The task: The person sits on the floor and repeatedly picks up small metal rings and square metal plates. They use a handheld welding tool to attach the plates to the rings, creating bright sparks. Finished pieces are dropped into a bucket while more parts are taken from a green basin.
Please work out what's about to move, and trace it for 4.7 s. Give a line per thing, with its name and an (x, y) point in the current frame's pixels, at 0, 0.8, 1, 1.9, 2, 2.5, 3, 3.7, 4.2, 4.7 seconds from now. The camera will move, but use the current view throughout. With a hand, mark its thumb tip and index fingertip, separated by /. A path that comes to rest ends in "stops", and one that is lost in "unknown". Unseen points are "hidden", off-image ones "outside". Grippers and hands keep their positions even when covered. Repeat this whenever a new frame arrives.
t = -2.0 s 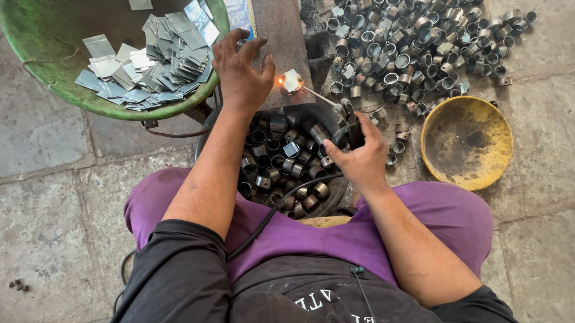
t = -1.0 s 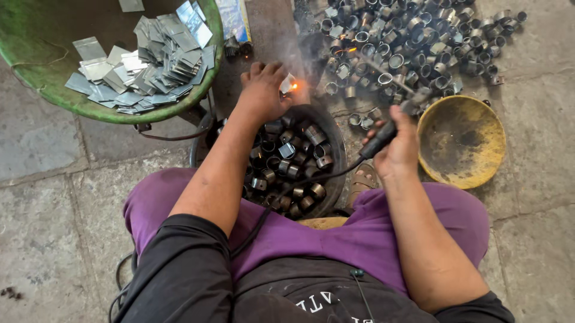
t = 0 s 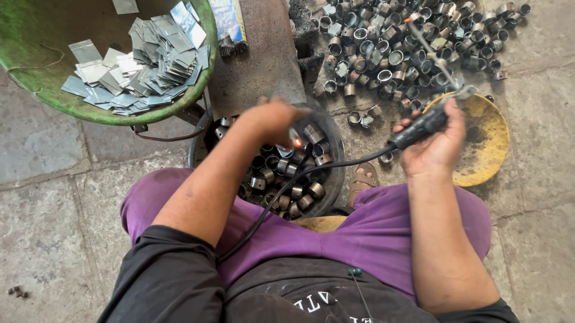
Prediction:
black welding electrode holder with rod: (429, 121) (423, 120) (416, 121) (402, 125) (400, 124) (394, 125) (367, 114) (353, 122) (340, 123) (340, 122)
small metal ring: hidden hidden (290, 131) (284, 87) stops
left hand: (294, 143)/(318, 103) (265, 160)/(265, 148) (286, 140)/(287, 130) (211, 45)/(201, 29) (198, 53)/(189, 34) (198, 54)/(180, 39) (287, 93)/(278, 70) (283, 95)/(273, 67) (285, 94)/(278, 86) (288, 97)/(278, 88)
right hand: (453, 104)/(434, 106) (444, 104)/(430, 106) (435, 103)/(414, 106) (408, 110)/(406, 113) (405, 110)/(402, 113) (399, 111)/(396, 114) (345, 122)/(363, 108) (322, 137)/(355, 108) (316, 143)/(349, 108) (315, 144)/(348, 108)

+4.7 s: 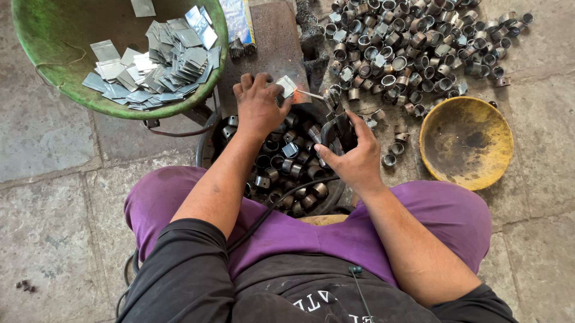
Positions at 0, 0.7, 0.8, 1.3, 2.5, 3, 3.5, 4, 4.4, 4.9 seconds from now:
black welding electrode holder with rod: (340, 126) (348, 126) (354, 124) (323, 132) (401, 114) (401, 119) (466, 113) (462, 117) (451, 116) (447, 117)
small metal ring: (286, 90) (286, 90) (286, 90) (286, 90) hidden (289, 92) (366, 94) hidden hidden hidden
square metal plate: (286, 86) (283, 87) (283, 87) (281, 88) hidden (290, 89) (361, 94) hidden hidden hidden
left hand: (289, 101)/(279, 93) (291, 99)/(282, 87) (287, 99)/(281, 92) (250, 65)/(245, 52) (264, 74)/(257, 42) (291, 100)/(291, 54) (334, 129)/(329, 90) (309, 203)/(318, 195) (314, 200)/(322, 182) (323, 118)/(310, 107)
right hand: (315, 148)/(347, 112) (318, 140)/(345, 111) (325, 138)/(359, 105) (299, 156)/(329, 113) (415, 104)/(397, 104) (410, 108)/(406, 111) (498, 109)/(469, 101) (491, 114)/(465, 105) (477, 111)/(456, 105) (474, 110)/(453, 107)

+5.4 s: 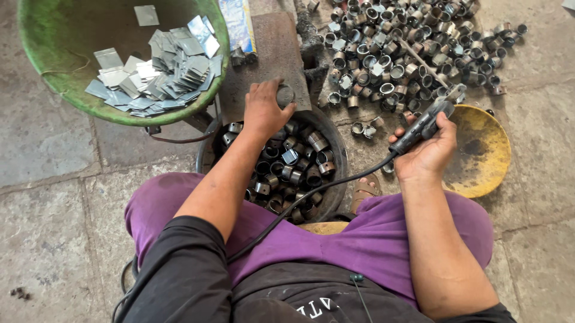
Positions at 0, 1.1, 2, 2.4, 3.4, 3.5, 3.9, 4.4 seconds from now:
black welding electrode holder with rod: (427, 123) (415, 127) (356, 120) (349, 128) (341, 128) (339, 128) (340, 128) (361, 123)
left hand: (294, 107)/(283, 82) (204, 77)/(190, 72) (284, 108)/(273, 83) (282, 107)/(273, 82) (285, 111)/(279, 100) (286, 112)/(279, 100) (280, 112)/(274, 93) (288, 110)/(279, 103)
right hand: (445, 116)/(426, 117) (427, 118)/(410, 120) (332, 136)/(362, 106) (320, 147)/(354, 109) (317, 153)/(347, 115) (317, 153)/(347, 115) (316, 153)/(348, 115) (329, 139)/(371, 107)

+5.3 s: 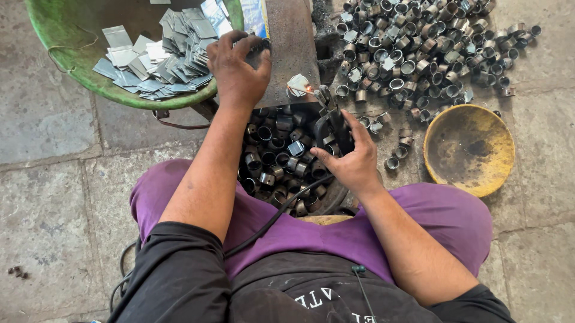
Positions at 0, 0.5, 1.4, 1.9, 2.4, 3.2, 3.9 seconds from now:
black welding electrode holder with rod: (335, 127) (334, 127) (405, 116) (429, 116) (453, 115) (470, 118) (446, 100)
left hand: (265, 56)/(259, 44) (266, 55)/(257, 43) (294, 102)/(302, 59) (302, 96)/(293, 44) (311, 125)/(322, 75) (282, 176)/(281, 177) (301, 115)/(308, 89)
right hand: (311, 153)/(344, 111) (310, 153)/(341, 111) (397, 117)/(412, 105) (429, 113)/(436, 104) (459, 112)/(458, 106) (497, 116)/(473, 108) (423, 104)/(447, 87)

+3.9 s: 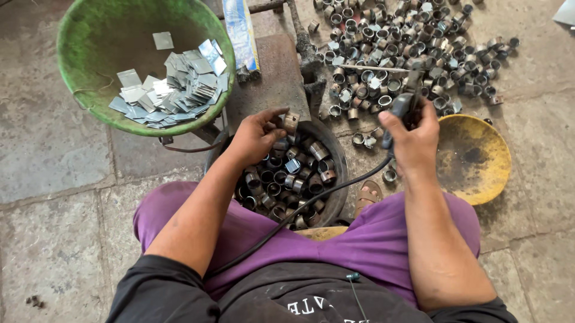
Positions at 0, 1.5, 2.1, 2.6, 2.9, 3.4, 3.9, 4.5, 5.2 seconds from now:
black welding electrode holder with rod: (404, 109) (374, 118) (378, 115) (373, 116) (370, 117) (349, 122) (343, 125) (338, 131) (328, 135)
small metal ring: (289, 123) (273, 112) stops
left hand: (282, 134)/(287, 111) (222, 105)/(228, 80) (162, 92)/(147, 79) (207, 82)/(202, 75) (204, 86)/(196, 69) (270, 119)/(263, 96) (275, 120)/(268, 98) (277, 122)/(274, 115) (278, 123)/(274, 115)
right hand: (384, 114)/(404, 99) (355, 126)/(376, 107) (360, 124)/(380, 107) (354, 127)/(374, 110) (352, 126)/(371, 108) (331, 132)/(356, 112) (324, 136)/(349, 111) (317, 143)/(341, 117) (311, 153)/(331, 123)

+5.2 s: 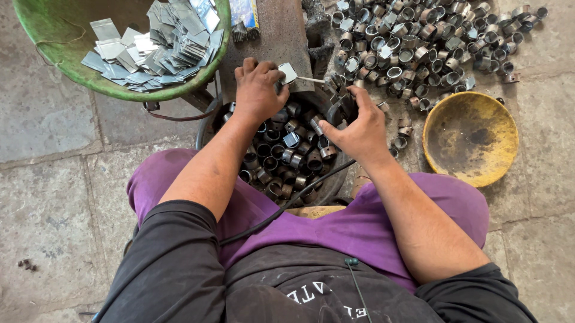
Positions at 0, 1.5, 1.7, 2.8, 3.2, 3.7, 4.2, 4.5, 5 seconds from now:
black welding electrode holder with rod: (343, 105) (352, 100) (347, 102) (319, 106) (347, 92) (375, 89) (435, 79) (497, 83) (486, 84)
left hand: (286, 88)/(282, 79) (283, 91)/(281, 76) (278, 81)/(276, 63) (261, 57)/(257, 45) (257, 58)/(257, 31) (284, 95)/(292, 45) (289, 144)/(308, 107) (318, 143)/(327, 121) (281, 178)/(281, 173)
right hand: (322, 124)/(348, 91) (323, 114)/(353, 84) (319, 116)/(348, 83) (297, 126)/(321, 91) (318, 106)/(348, 78) (357, 87)/(386, 68) (431, 69)/(453, 56) (530, 60)/(502, 68) (519, 62)/(498, 71)

